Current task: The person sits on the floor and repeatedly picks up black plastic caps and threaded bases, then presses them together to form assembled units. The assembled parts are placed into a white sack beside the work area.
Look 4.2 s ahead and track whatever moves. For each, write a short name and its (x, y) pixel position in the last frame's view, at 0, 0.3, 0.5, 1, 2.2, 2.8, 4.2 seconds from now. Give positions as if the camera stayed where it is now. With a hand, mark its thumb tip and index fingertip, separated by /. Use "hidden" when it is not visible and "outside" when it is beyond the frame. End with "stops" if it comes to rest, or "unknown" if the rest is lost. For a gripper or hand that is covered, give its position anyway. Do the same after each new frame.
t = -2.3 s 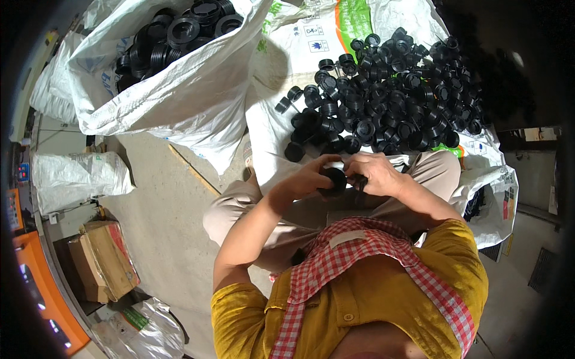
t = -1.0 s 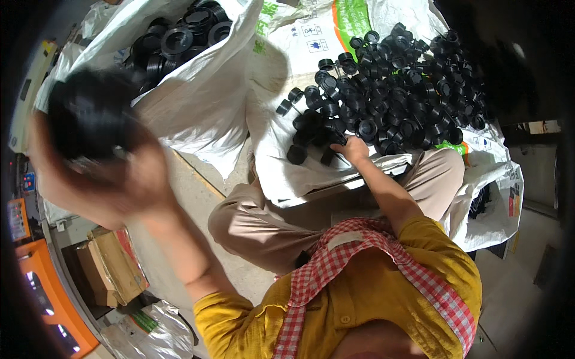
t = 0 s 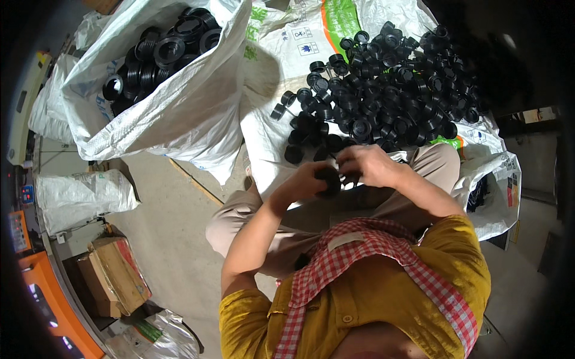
pair of black plastic caps: (329, 181) (360, 198) (292, 151) (321, 160) hidden hidden hidden
pair of black plastic caps: hidden hidden hidden hidden (320, 170) (347, 188) (161, 159)
bunch of black plastic sprues: (350, 177) (358, 178) (375, 167) (333, 142) (345, 164) (349, 166) hidden
left hand: (325, 188)/(335, 174) (331, 182)/(337, 178) (303, 159)/(306, 142) (319, 172)/(325, 149) (326, 170)/(323, 143) (329, 183)/(331, 172) (192, 162)/(174, 164)
right hand: (358, 176)/(344, 168) (354, 200)/(349, 201) (369, 183)/(356, 180) (319, 146)/(315, 142) (344, 159)/(335, 142) (340, 184)/(340, 175) (299, 158)/(309, 150)

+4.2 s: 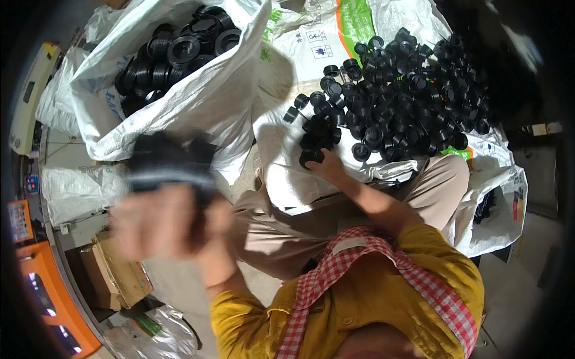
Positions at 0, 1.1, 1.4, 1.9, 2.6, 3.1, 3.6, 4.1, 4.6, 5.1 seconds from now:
pair of black plastic caps: (311, 154) (331, 177) (335, 190) (249, 138) (330, 180) (103, 110) hidden hidden hidden hidden
pair of black plastic caps: hidden hidden hidden hidden hidden hidden (337, 118) (330, 125) (339, 156) (363, 200)
bunch of black plastic sprues: hidden (354, 183) (355, 197) (397, 191) (446, 159) hidden hidden hidden hidden hidden
left hand: (205, 172)/(187, 174) (329, 173)/(339, 160) (334, 191)/(343, 180) (272, 137)/(269, 128) (328, 178)/(344, 152) (109, 118)/(101, 112) (318, 161)/(314, 141) (321, 161)/(318, 140) (344, 153)/(341, 148) (349, 193)/(354, 181)
right hand: (308, 162)/(319, 155) (361, 177)/(348, 169) (357, 197)/(349, 187) (396, 207)/(387, 205) (449, 158)/(452, 149) (512, 175)/(526, 171) (340, 128)/(339, 107) (336, 135)/(335, 117) (348, 171)/(357, 161) (358, 200)/(362, 203)

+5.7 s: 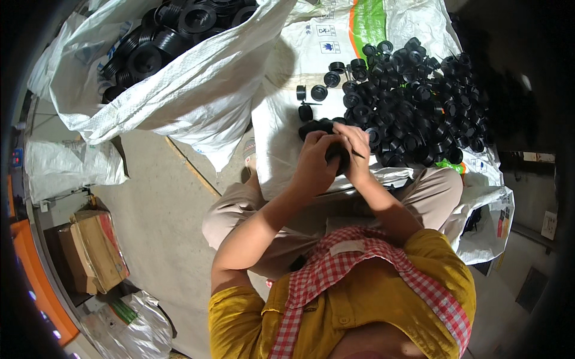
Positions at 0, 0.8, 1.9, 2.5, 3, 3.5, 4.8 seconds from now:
pair of black plastic caps: (336, 156) (85, 41) hidden hidden hidden hidden hidden
pair of black plastic caps: hidden (327, 127) (378, 204) (332, 155) (131, 15) hidden hidden
pair of black plastic caps: hidden hidden hidden hidden (356, 140) (321, 152) (307, 162)
bunch of black plastic sprues: (357, 153) hidden (384, 185) (367, 136) (369, 150) (370, 166) hidden
right hand: (341, 134)/(337, 125) (338, 129)/(332, 115) (380, 201)/(376, 207) (357, 133)/(355, 124) (356, 137)/(361, 137) (357, 171)/(362, 144) (345, 144)/(345, 150)

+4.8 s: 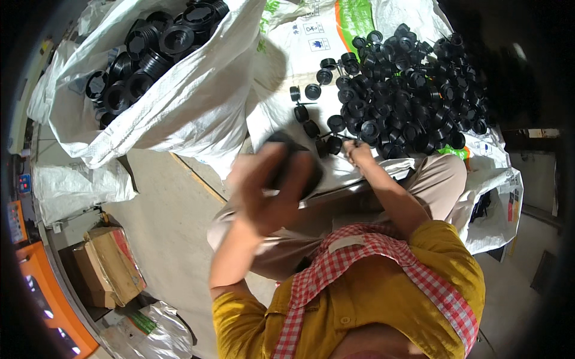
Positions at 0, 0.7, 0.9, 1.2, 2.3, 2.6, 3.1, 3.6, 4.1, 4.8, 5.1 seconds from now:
pair of black plastic caps: (329, 145) (345, 148) (333, 162) (338, 188) (345, 175) (331, 162) (100, 63) hidden hidden hidden hidden
pair of black plastic caps: hidden (325, 132) (325, 132) (325, 132) (325, 132) (325, 132) (327, 138) (325, 167) (291, 155) (285, 162) (64, 90)
pair of black plastic caps: hidden hidden hidden hidden hidden hidden hidden (357, 146) (357, 146) (357, 146) (342, 142)
bunch of black plastic sprues: hidden hidden (374, 163) (357, 187) (371, 144) (360, 126) (354, 145) (345, 172) (367, 164) (359, 170) (356, 172)
left hand: (282, 181)/(276, 156) (339, 160)/(337, 146) (329, 177)/(333, 158) (339, 194)/(344, 172) (348, 190)/(347, 169) (331, 172)/(340, 152) (109, 95)/(41, 90) (325, 168)/(324, 153) (313, 162)/(319, 142) (283, 171)/(274, 144) unknown
right hand: (342, 141)/(343, 147) (338, 184)/(337, 173) (358, 169)/(359, 159) (358, 186)/(353, 177) (352, 146)/(350, 148) (347, 127)/(347, 118) (330, 143)/(331, 137) (337, 182)/(339, 168) (365, 173)/(359, 183) (358, 136)/(362, 130) (347, 144)/(353, 136)

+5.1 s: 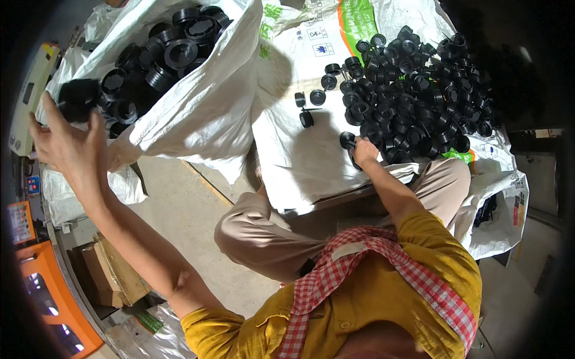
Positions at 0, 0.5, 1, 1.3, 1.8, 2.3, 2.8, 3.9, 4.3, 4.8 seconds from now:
pair of black plastic caps: (350, 146) (330, 177) (276, 159) (334, 167) (178, 168) hidden hidden hidden hidden hidden
pair of black plastic caps: hidden hidden hidden (370, 133) (377, 137) (333, 147) (335, 186) (338, 172) (296, 158) hidden
bunch of black plastic sprues: (359, 177) (355, 181) (382, 196) (366, 152) (386, 130) (358, 177) (366, 178) (358, 147) (376, 104) (367, 134)
left hand: (89, 102)/(48, 91) (333, 175)/(331, 159) (285, 160)/(294, 146) (341, 184)/(340, 160) (195, 161)/(156, 150) (328, 156)/(314, 138) (334, 186)/(342, 167) (344, 176)/(345, 153) (297, 181)/(295, 152) (263, 162)/(231, 123)
right hand: (354, 148)/(360, 141) (347, 177)/(346, 168) (381, 207)/(373, 213) (347, 150)/(342, 144) (374, 134)/(386, 130) (348, 159)/(347, 167) (357, 191)/(349, 170) (341, 151)/(338, 147) (378, 110)/(374, 98) (371, 135)/(366, 130)

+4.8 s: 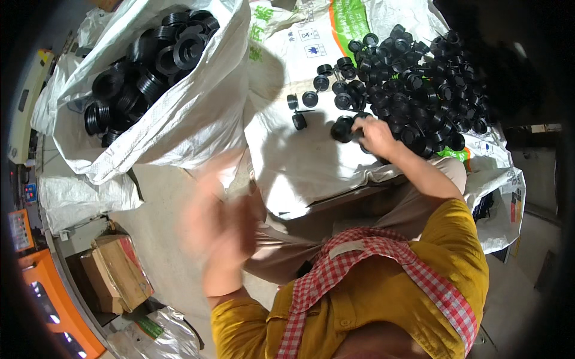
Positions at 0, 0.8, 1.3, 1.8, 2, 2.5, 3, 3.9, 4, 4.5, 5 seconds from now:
pair of black plastic caps: (347, 129) (307, 188) (327, 176) (48, 171) (92, 90) hidden hidden hidden hidden hidden hidden
pair of black plastic caps: hidden hidden hidden hidden hidden (334, 135) (331, 164) (370, 215) (333, 207) (330, 172) (162, 207)
bunch of black plastic sprues: (358, 135) (361, 191) (352, 153) (355, 122) (356, 127) (360, 147) (360, 170) (365, 191) (376, 209) (358, 148) (361, 127)
left hand: (247, 176)/(211, 140) (302, 186)/(306, 178) (333, 183)/(331, 154) (71, 160)/(33, 177) (90, 145)/(40, 150) (330, 152)/(331, 149) (323, 175)/(320, 168) (336, 209)/(344, 203) (320, 213)/(326, 199) (333, 184)/(334, 156) (206, 182)/(159, 184)
right hand: (361, 136)/(356, 131) (366, 211)/(362, 216) (334, 151)/(337, 149) (357, 127)/(357, 118) (363, 124)/(364, 122) (347, 152)/(349, 147) (364, 175)/(349, 145) (368, 218)/(361, 219) (386, 229)/(378, 233) (340, 148)/(338, 145) (367, 128)/(362, 121)

